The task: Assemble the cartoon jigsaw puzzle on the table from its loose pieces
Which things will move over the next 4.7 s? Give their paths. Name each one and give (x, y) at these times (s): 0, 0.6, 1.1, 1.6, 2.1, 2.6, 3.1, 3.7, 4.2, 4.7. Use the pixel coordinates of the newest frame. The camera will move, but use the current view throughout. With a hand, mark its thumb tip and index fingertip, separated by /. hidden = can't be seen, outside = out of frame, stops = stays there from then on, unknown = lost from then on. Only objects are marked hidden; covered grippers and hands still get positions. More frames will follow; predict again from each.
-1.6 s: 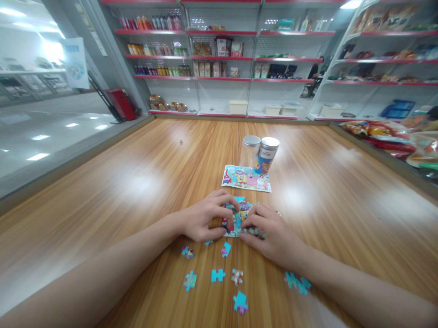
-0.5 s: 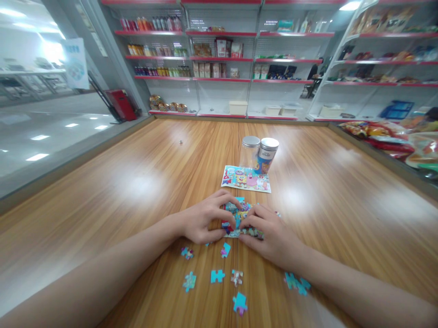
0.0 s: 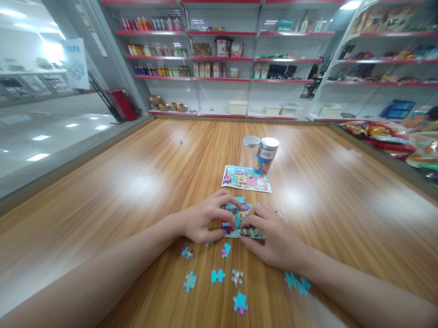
left hand: (226, 234)/(235, 232) (226, 233)/(236, 232) (225, 233)/(235, 232) (225, 235)/(236, 235) (227, 236)/(236, 237) (227, 240)/(237, 242) stops
right hand: (245, 237)/(242, 231) (246, 235)/(242, 235) (246, 235)/(242, 235) (246, 235)/(242, 235) (251, 235)/(242, 238) (252, 236)/(242, 243) (251, 235)/(243, 241) (252, 234)/(243, 241) (253, 235)/(247, 242) (252, 236)/(243, 244)

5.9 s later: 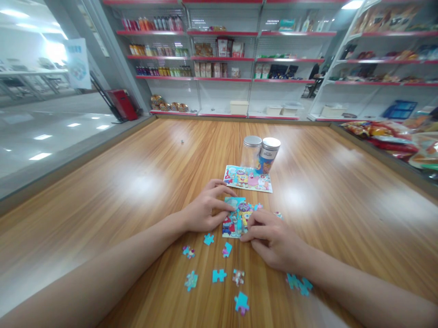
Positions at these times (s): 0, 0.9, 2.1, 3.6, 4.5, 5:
left hand: (228, 214)/(238, 214) (235, 236)/(250, 209) (234, 240)/(248, 200) unknown
right hand: (254, 237)/(243, 244) (251, 230)/(243, 227) (253, 224)/(249, 208) (253, 224)/(250, 219) (255, 224)/(250, 214) (260, 223)/(251, 212)

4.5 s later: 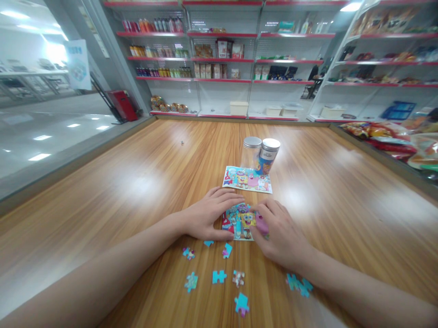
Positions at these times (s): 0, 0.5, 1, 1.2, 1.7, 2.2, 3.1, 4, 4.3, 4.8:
left hand: (234, 242)/(248, 204) (232, 242)/(248, 203) (230, 240)/(246, 202) (230, 228)/(243, 198) (229, 222)/(241, 198) (233, 224)/(247, 204) (224, 221)/(248, 220) (226, 220)/(241, 204) stops
right hand: (255, 225)/(250, 215) (260, 224)/(251, 213) (263, 220)/(254, 210) (276, 200)/(269, 199) (283, 198)/(280, 199) (284, 202)/(284, 208) (280, 201)/(276, 208) (243, 291)/(243, 281) (243, 279)/(242, 274) (242, 268)/(232, 259)

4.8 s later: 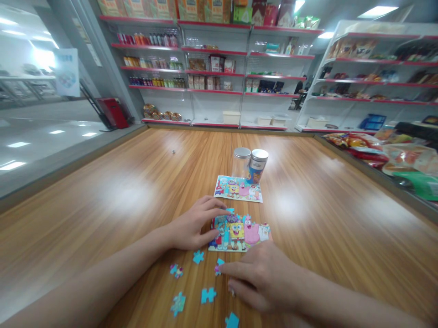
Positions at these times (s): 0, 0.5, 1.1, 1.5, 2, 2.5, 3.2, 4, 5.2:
turquoise and pink puzzle piece: (219, 267) (227, 264) (233, 262) stops
white and pink patterned puzzle piece: (232, 290) (232, 290) (232, 290) (232, 290) (233, 283) (234, 284) (236, 283) (237, 280) (261, 206)
right hand: (233, 283)/(222, 274) (235, 273)/(231, 274) (235, 266)/(234, 258) (239, 274)/(233, 266) (240, 287)/(237, 284) (246, 286)/(236, 281) (250, 286)/(242, 282) (247, 286)/(240, 278) (262, 203)/(262, 203)

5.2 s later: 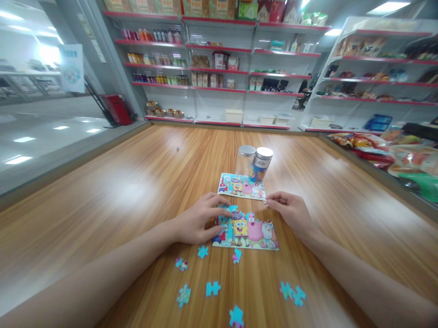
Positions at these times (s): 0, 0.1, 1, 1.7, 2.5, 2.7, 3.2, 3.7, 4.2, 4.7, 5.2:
white and pink patterned puzzle piece: (266, 203) (263, 206) (262, 208) (262, 217) stops
left hand: (223, 230)/(236, 219) (223, 230)/(236, 219) (225, 244)/(241, 216) stops
right hand: (265, 201)/(265, 201) (264, 202)/(263, 198) (263, 205)/(263, 206) (263, 212)/(260, 213) (265, 214)/(260, 214) (265, 214)/(260, 214) (265, 215)/(260, 214) (265, 215)/(260, 212) (272, 216)/(262, 214) (270, 216)/(262, 215) (266, 217)/(261, 219)

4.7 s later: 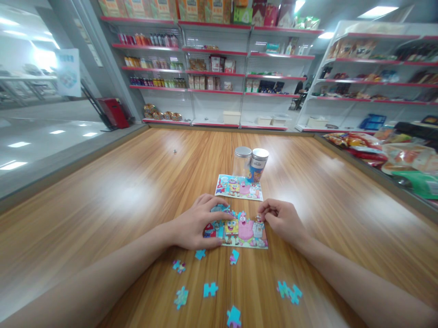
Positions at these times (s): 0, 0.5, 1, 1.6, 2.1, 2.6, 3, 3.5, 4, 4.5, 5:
turquoise, red and white puzzle piece: (179, 266) (179, 266) (179, 266) (179, 266) (179, 266) (179, 266) (181, 267) (184, 269) (231, 234) (231, 223) (238, 220)
left hand: (222, 245)/(235, 219) (222, 246)/(235, 219) (222, 246)/(235, 220) (223, 245)/(234, 221) (223, 246)/(234, 220) (214, 248)/(205, 233) (184, 275)/(176, 267) (182, 265)/(178, 267) (232, 242)/(227, 243) (231, 226)/(230, 227) (230, 241)/(240, 232)
right hand: (267, 216)/(259, 215) (263, 217)/(258, 219) (240, 258)/(238, 257) (245, 263)/(239, 267) (248, 262)/(238, 268) (249, 262)/(238, 267) (257, 222)/(251, 221) (251, 227)/(243, 224) (238, 249)/(234, 238) (250, 226)/(239, 218) (252, 213)/(249, 212)

